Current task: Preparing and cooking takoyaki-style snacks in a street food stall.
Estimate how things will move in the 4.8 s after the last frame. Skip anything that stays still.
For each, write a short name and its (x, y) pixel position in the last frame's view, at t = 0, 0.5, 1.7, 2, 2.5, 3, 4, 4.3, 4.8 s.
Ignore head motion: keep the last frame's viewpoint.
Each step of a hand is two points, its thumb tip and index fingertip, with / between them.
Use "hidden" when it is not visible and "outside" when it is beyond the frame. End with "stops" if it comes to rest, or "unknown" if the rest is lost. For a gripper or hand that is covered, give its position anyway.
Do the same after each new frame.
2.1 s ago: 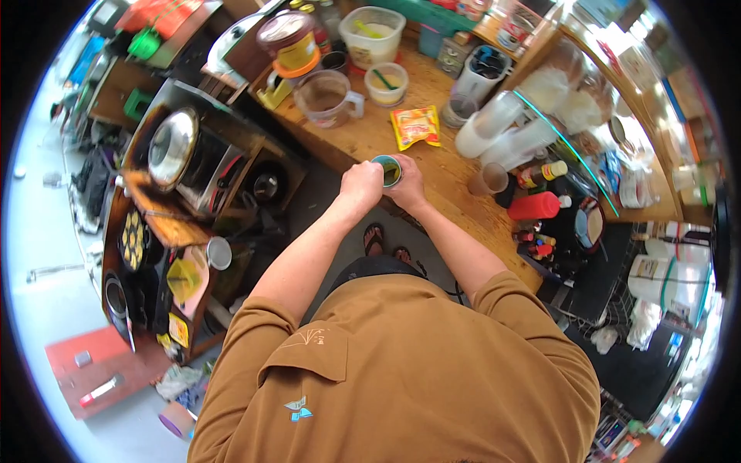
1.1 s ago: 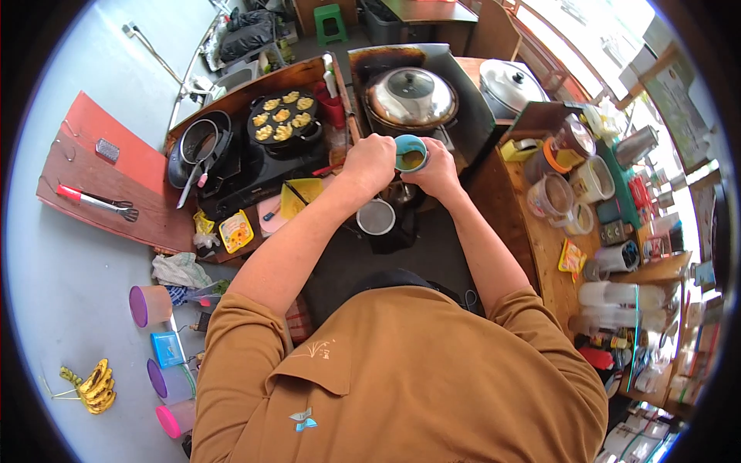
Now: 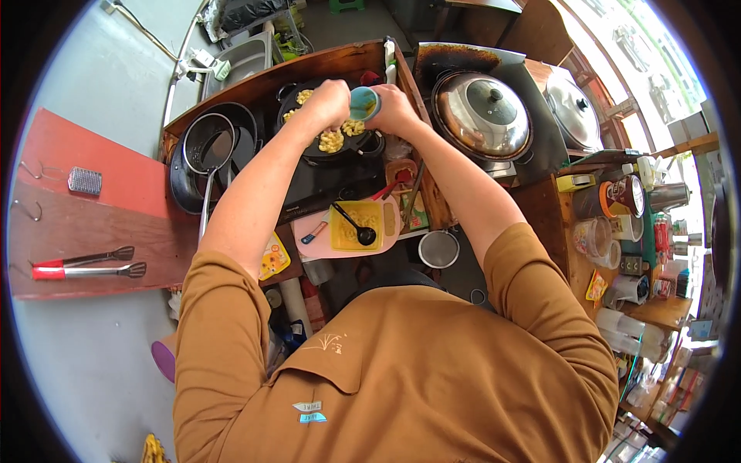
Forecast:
light blue plastic cup: (364, 104) (360, 95) (371, 113) (375, 112) (379, 112) (383, 115) (385, 115) (388, 118) (388, 121)
long-handled cream spoon: (357, 108) (352, 93) (363, 109) (365, 111) (369, 115) stops
left hand: (336, 118)/(339, 117) (334, 91)/(339, 92) (341, 120)/(345, 116) (354, 128)/(353, 127) (355, 134)/(358, 134) (368, 114)/(367, 115) stops
right hand: (369, 125)/(368, 94) (360, 116)/(366, 86) (370, 132)/(374, 101) (375, 132)/(377, 101) (379, 132)/(382, 100) (381, 134)/(386, 104) (383, 134)/(389, 104) stops

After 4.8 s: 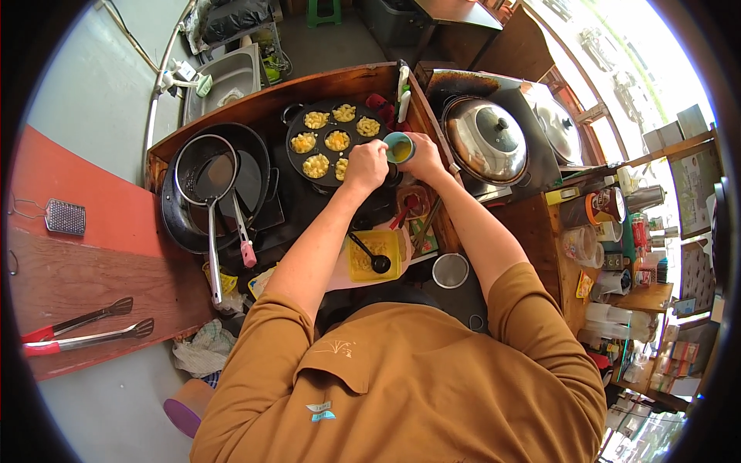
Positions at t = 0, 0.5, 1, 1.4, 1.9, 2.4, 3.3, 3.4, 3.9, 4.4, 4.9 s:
light blue plastic cup: (399, 148) (397, 148) (395, 143) (392, 144) (394, 143) (394, 145) (402, 150) (401, 149) (392, 146) (389, 138) (388, 133)
long-handled cream spoon: (390, 147) (388, 148) (384, 142) (376, 153) (369, 151) (349, 139) (360, 129) (361, 137) (381, 146) (366, 150) (365, 141)
left hand: (385, 146)/(387, 147) (380, 144)/(382, 145) (377, 143)/(377, 141) (367, 149)/(372, 151) (357, 145)/(362, 148) (335, 136)/(339, 139) (352, 149)/(352, 141) (352, 150)/(353, 142) (371, 152)/(371, 148) (359, 146)/(364, 147) (349, 136)/(355, 137)
right hand: (397, 165)/(402, 135) (397, 166)/(401, 134) (396, 164)/(400, 129) (396, 162)/(397, 127) (394, 163)/(401, 132) (392, 166)/(404, 141) (398, 170)/(411, 147) (397, 170)/(409, 147) (394, 165)/(400, 129) (390, 158)/(394, 124) (386, 151)/(394, 122)

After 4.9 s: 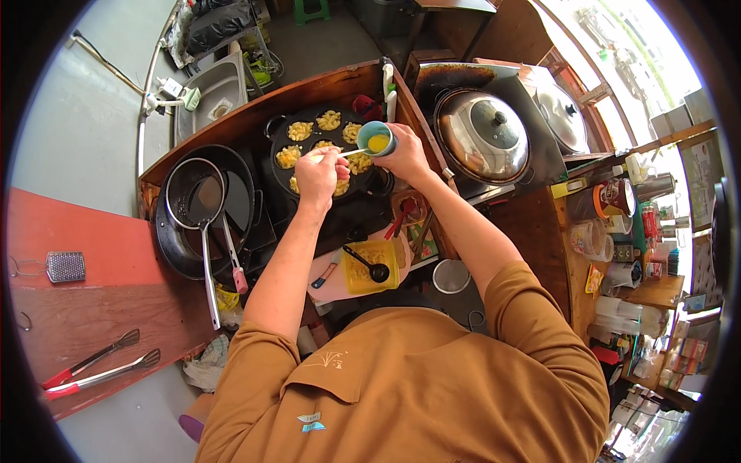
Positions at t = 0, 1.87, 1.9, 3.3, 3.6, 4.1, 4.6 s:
light blue plastic cup: (376, 140) (388, 151) (385, 150) (361, 139) (363, 139) (361, 148) (365, 148)
long-handled cream spoon: (351, 153) (345, 150) (349, 153) (351, 143) (352, 144) (348, 160) (345, 168)
left hand: (333, 149)/(340, 149) (322, 154)/(328, 153) (329, 158)/(333, 155) (348, 164)/(351, 150) (343, 153)/(345, 148) (338, 161)/(342, 161) (335, 167)/(340, 165)
right hand: (375, 159)/(382, 127) (381, 170)/(392, 135) (379, 169)/(390, 134) (355, 157)/(364, 120) (359, 156)/(368, 118) (361, 165)/(364, 126) (364, 165)/(369, 128)

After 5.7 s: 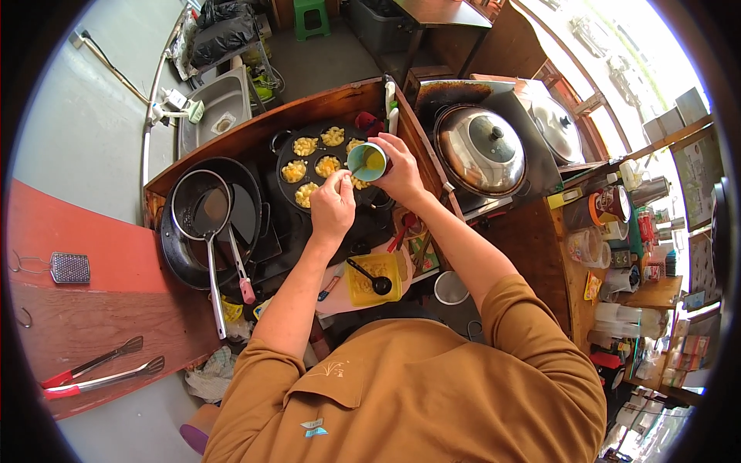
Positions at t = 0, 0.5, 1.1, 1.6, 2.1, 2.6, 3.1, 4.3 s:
light blue plastic cup: (368, 162) (368, 165) (372, 156) (366, 144) (369, 147) (383, 152) (382, 158) (363, 180)
long-handled cream spoon: (357, 170) (354, 179) (351, 171) (344, 150) (312, 126) (313, 115) (318, 137) (343, 199)
left hand: (349, 176)/(349, 174) (342, 180)/(347, 179) (339, 170)/(345, 170) (324, 152)/(330, 150) (298, 125)/(304, 127) (308, 122)/(308, 117) (309, 141)/(309, 138) (329, 198)/(336, 197)
right hand: (367, 175)/(372, 140) (366, 178)/(372, 144) (370, 175)/(375, 140) (362, 165)/(373, 133) (365, 168)/(380, 140) (378, 172)/(391, 146) (378, 179)/(388, 148) (365, 200)/(368, 163)

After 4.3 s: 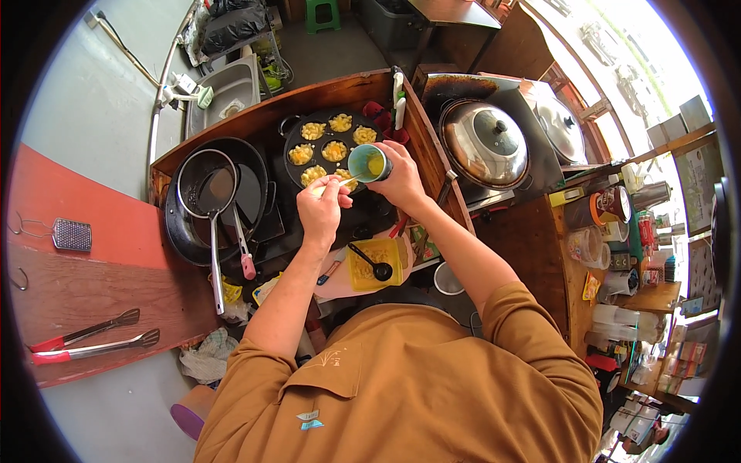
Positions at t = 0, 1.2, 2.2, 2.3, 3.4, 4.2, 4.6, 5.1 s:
light blue plastic cup: (368, 163) (368, 166) (436, 203) (438, 202) (441, 200) (441, 199) (440, 199) (394, 172)
long-handled cream spoon: (348, 181) (293, 139) (286, 117) (287, 117) (272, 120) (264, 140) (278, 137) (303, 153)
left hand: (335, 179)/(342, 178) (273, 139)/(277, 139) (272, 115)/(276, 116) (272, 115)/(276, 116) (253, 123)/(257, 123) (253, 148)/(255, 143) (270, 155)/(269, 147) (280, 163)/(285, 159)
right hand: (369, 183)/(375, 147) (360, 188)/(370, 160) (427, 219)/(436, 187) (428, 219)/(437, 186) (430, 216)/(438, 188) (429, 215)/(438, 185) (428, 215)/(438, 186) (389, 192)/(399, 158)

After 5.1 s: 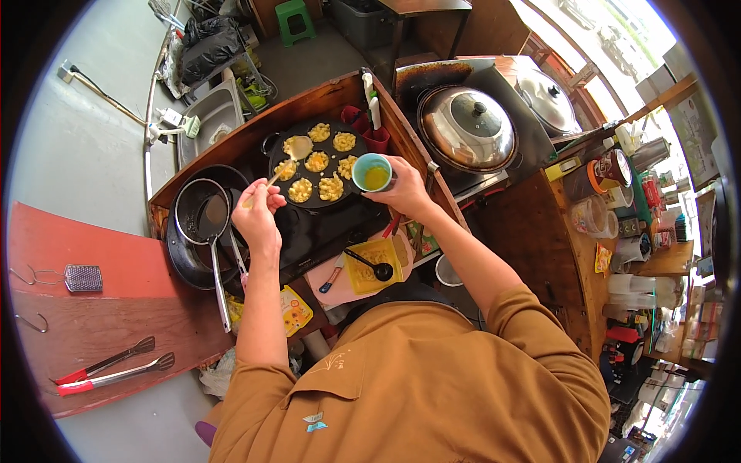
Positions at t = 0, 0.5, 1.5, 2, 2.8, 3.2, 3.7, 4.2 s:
light blue plastic cup: (373, 174) (348, 175) (351, 163) (371, 171) (390, 190) (387, 194) (383, 197) (375, 194)
long-handled cream spoon: (280, 171) (339, 184) (292, 170) (268, 175) (290, 126) (282, 130) (296, 149) (288, 166)
left hand: (260, 184)/(265, 180) (335, 198)/(333, 191) (273, 178)/(278, 175) (251, 184)/(255, 180) (279, 129)/(282, 128) (267, 136)/(271, 133) (288, 170)/(289, 161) (278, 176)/(279, 172)
right hand: (371, 195)/(376, 158) (353, 189)/(348, 151) (347, 184)/(354, 154) (365, 192)/(373, 161) (383, 211)/(393, 179) (381, 217)/(389, 184) (378, 218)/(388, 185) (371, 216)/(379, 180)

